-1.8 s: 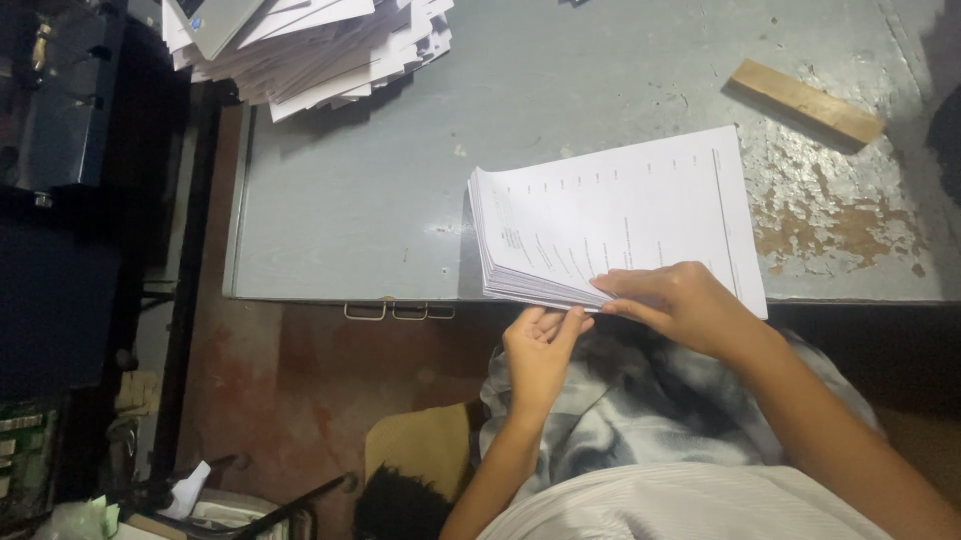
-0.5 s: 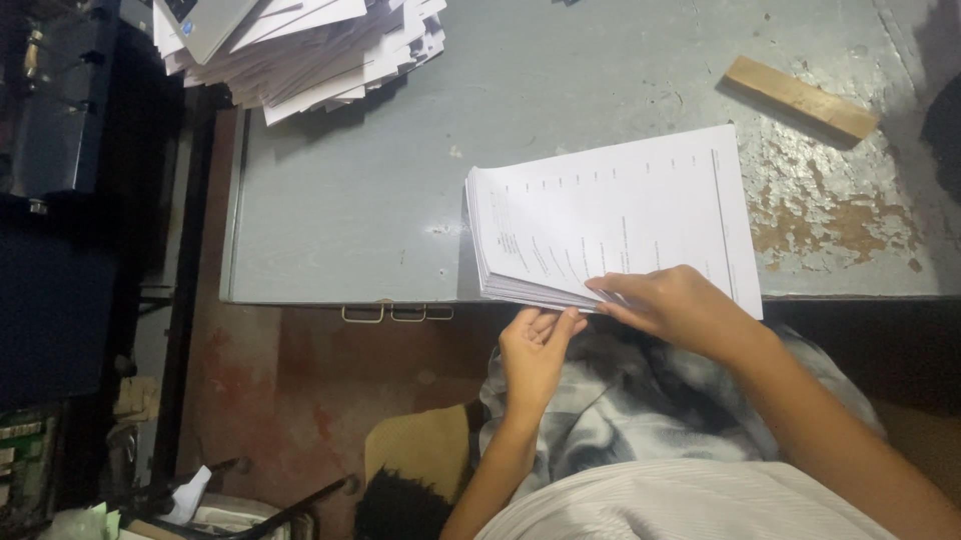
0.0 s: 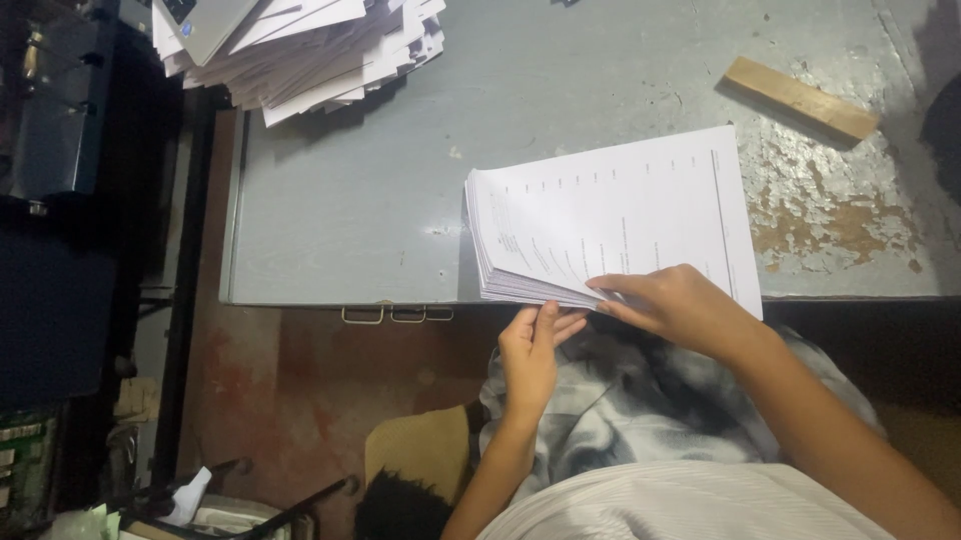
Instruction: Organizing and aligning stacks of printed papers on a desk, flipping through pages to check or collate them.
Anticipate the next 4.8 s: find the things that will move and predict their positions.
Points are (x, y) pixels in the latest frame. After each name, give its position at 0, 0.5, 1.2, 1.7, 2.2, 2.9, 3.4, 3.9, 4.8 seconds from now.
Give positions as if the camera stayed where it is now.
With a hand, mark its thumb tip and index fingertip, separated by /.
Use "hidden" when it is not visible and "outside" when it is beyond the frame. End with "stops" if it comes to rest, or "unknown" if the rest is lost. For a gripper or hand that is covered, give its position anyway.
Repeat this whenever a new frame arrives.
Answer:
stack of printed papers: (613, 224) (611, 224) (615, 227) (611, 228) (594, 197) (618, 160) (601, 214) (599, 220) (595, 231)
folded printed paper booklet: hidden hidden hidden hidden (576, 258) (591, 251) (326, 335) (547, 191) (596, 215)
left hand: (549, 305)/(557, 292) (547, 304)/(564, 297) (536, 310)/(529, 294) (544, 305)/(535, 300) (565, 324)/(547, 314) (548, 307)/(551, 312) (300, 417)/(316, 429) (495, 307)/(497, 293) (491, 301)/(472, 284)
right hand: (612, 307)/(601, 290) (609, 308)/(598, 290) (608, 313)/(597, 294) (584, 318)/(581, 289) (637, 250)/(629, 238) (678, 197)/(661, 181) (610, 297)/(561, 273) (814, 221)/(721, 231) (715, 270)/(747, 220)

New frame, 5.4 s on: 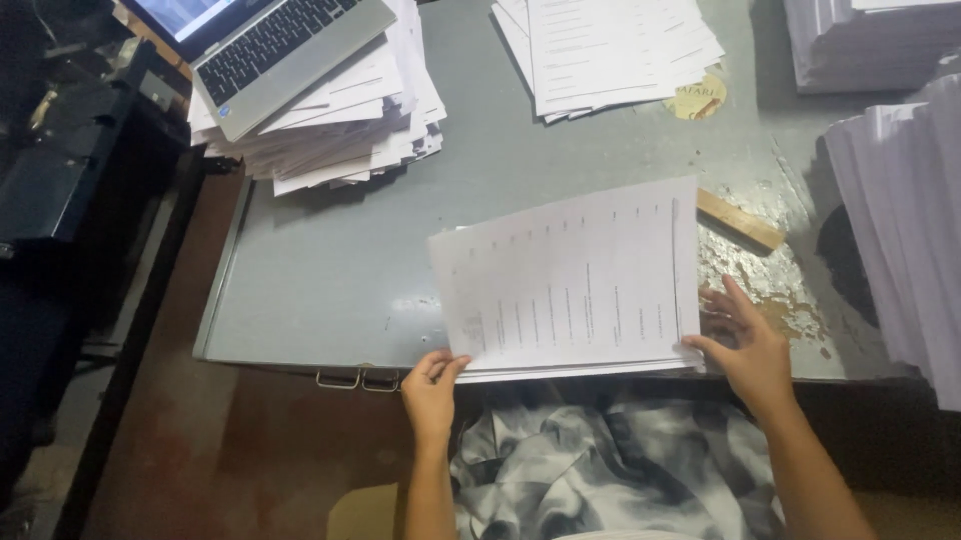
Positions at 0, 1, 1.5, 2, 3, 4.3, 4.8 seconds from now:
folded printed paper booklet: (571, 280) (551, 327) (560, 264) (547, 255) (546, 263) stops
left hand: (466, 360)/(458, 359) (466, 368)/(471, 355) (469, 339)/(452, 325) (471, 329)/(446, 317) (469, 338)/(432, 291) (552, 375)/(556, 339) (574, 381)/(550, 337)
right hand: (687, 343)/(731, 274) (656, 370)/(637, 350) (636, 340)/(662, 331) (637, 328)/(664, 313) (640, 331)/(663, 301) (599, 343)/(591, 309) (710, 333)/(703, 329)

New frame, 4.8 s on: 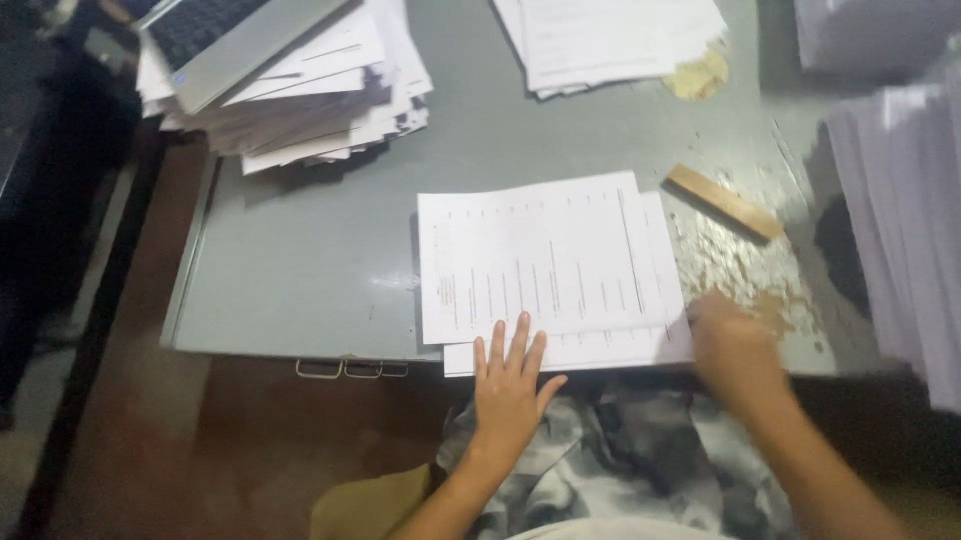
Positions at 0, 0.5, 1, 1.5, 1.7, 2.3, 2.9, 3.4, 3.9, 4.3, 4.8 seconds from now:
folded printed paper booklet: (536, 260) (514, 252) (502, 250) (498, 249) (504, 248) (577, 250) (579, 248) (572, 252) (572, 252) (546, 249) (545, 250)
wooden block: (724, 202) (632, 275) (604, 297) (583, 302) (688, 307) (634, 319) (632, 334) (772, 319) (742, 328) (711, 320) (710, 329)
left hand: (567, 377)/(543, 333) (517, 344)/(512, 325) (504, 349)/(506, 328) (505, 350)/(505, 326) (508, 350)/(506, 327) (566, 355)/(565, 335) (494, 350)/(495, 308) (510, 350)/(524, 314) (608, 334)/(614, 322) (609, 322)/(611, 316) (612, 325)/(615, 322)
right hand: (706, 327)/(698, 322) (606, 276)/(580, 268) (577, 317)/(545, 323) (568, 313)/(524, 318) (677, 320)/(631, 308) (618, 336)/(592, 302) (599, 345)/(584, 323) (774, 341)/(762, 286) (692, 327)/(707, 317) (663, 314)/(677, 296) (658, 317)/(669, 303)

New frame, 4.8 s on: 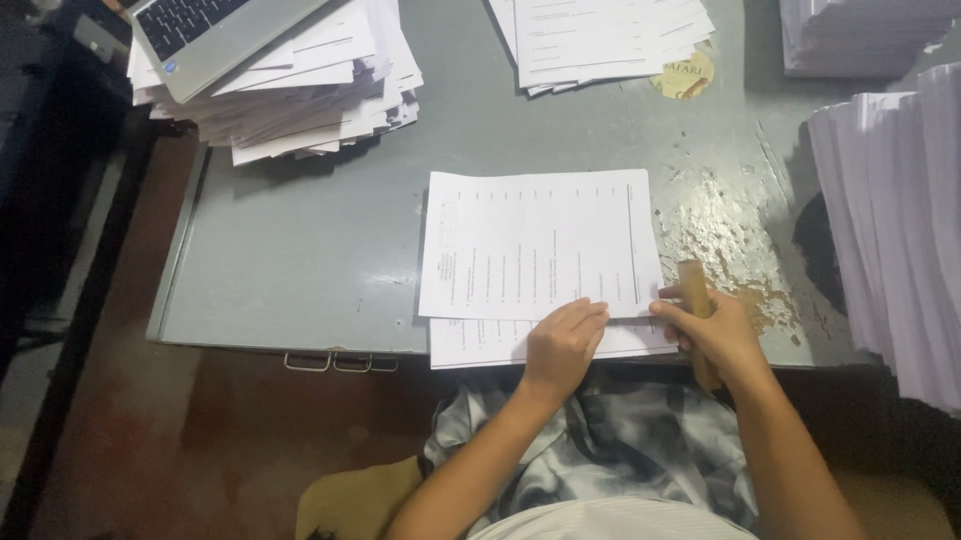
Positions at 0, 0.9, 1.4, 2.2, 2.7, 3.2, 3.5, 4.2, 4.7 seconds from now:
folded printed paper booklet: (539, 245) (540, 245) (517, 250) (519, 249) (521, 253) (533, 253) (560, 257) (571, 259) (568, 260)
wooden block: (700, 324) (698, 325) (662, 306) (676, 316) (635, 322) (721, 310) (659, 317) (503, 315) (534, 323)
left hand: (604, 320)/(607, 316) (605, 325)/(608, 320) (578, 344)/(588, 325) (568, 342)/(573, 306) (574, 358)/(585, 326) (589, 358)/(591, 326) (618, 374)/(617, 335) (618, 365)/(623, 333) (622, 378)/(623, 336)
right hand: (649, 311)/(660, 298) (647, 322)/(672, 280) (636, 324)/(654, 262) (641, 330)/(609, 330) (619, 339)/(582, 318) (704, 312)/(681, 285) (617, 329)/(593, 298) (468, 336)/(473, 337) (573, 369)/(506, 311)

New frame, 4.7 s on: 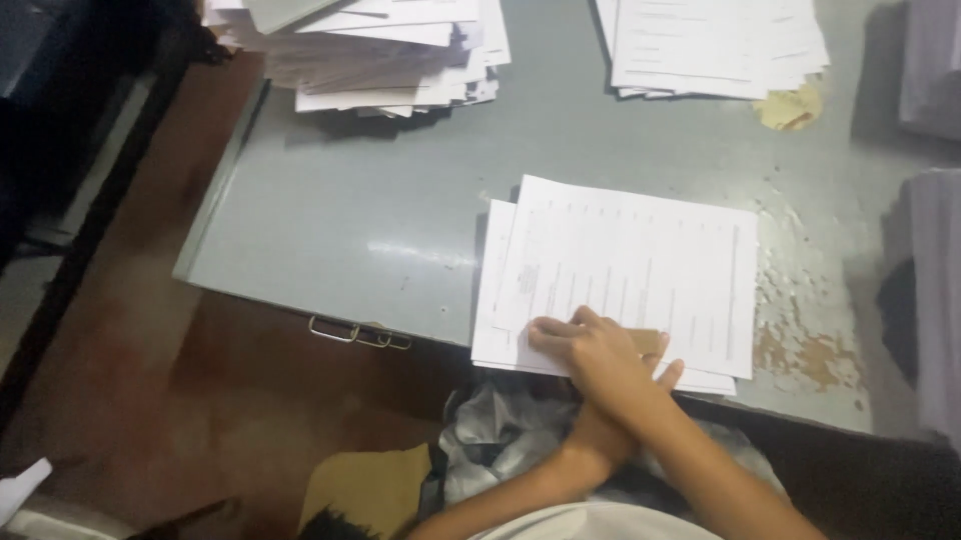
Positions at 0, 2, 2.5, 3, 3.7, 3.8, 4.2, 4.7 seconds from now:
stack of printed papers: (607, 297) (620, 328) (622, 350) (683, 326) (673, 320) (671, 313) (659, 307) (623, 314)
wooden block: (601, 339) (884, 392) stops
left hand: (668, 409)/(677, 366) (500, 353)/(470, 326) (512, 379)/(508, 363) (525, 367)/(519, 343) (536, 326)/(513, 298) (534, 323)/(523, 303) (510, 334)/(523, 322) (520, 343)/(513, 343)
right hand: (623, 391)/(565, 320) (739, 394)/(751, 357) unknown

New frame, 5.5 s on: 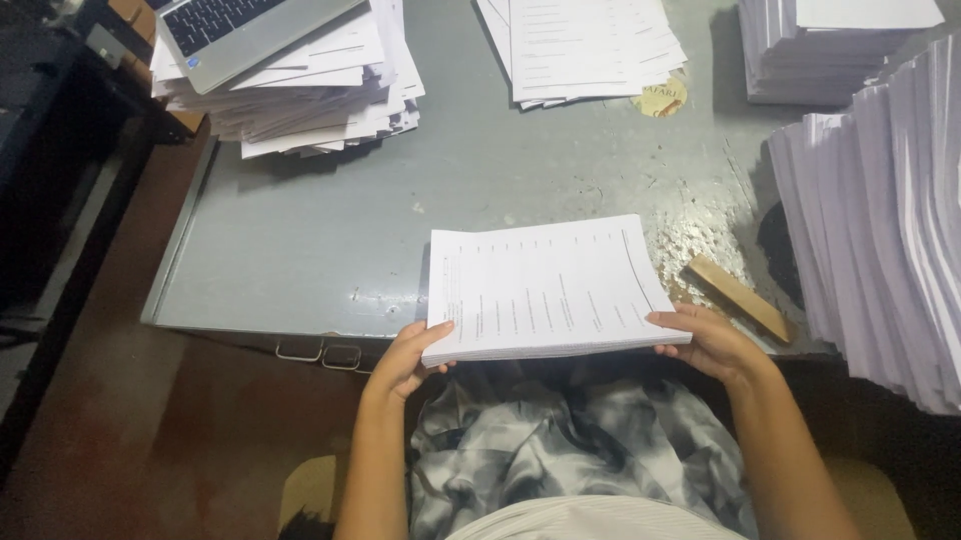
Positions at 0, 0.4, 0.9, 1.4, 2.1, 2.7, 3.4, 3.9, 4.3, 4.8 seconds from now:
left hand: (456, 320)/(457, 329) (456, 320)/(459, 330) (456, 321)/(457, 331) (456, 321)/(459, 331) (437, 321)/(445, 326) (436, 319)/(445, 324) (436, 320)/(448, 323) (438, 317)/(444, 329) (559, 380)/(540, 358) (567, 360)/(549, 345)
right hand: (649, 313)/(644, 320) (648, 319)/(642, 325) (647, 318)/(640, 324) (646, 319)/(638, 326) (671, 320)/(650, 332) (668, 325)/(657, 336) (664, 321)/(652, 323) (593, 357)/(576, 323) (582, 348)/(570, 333) (573, 349)/(568, 329)

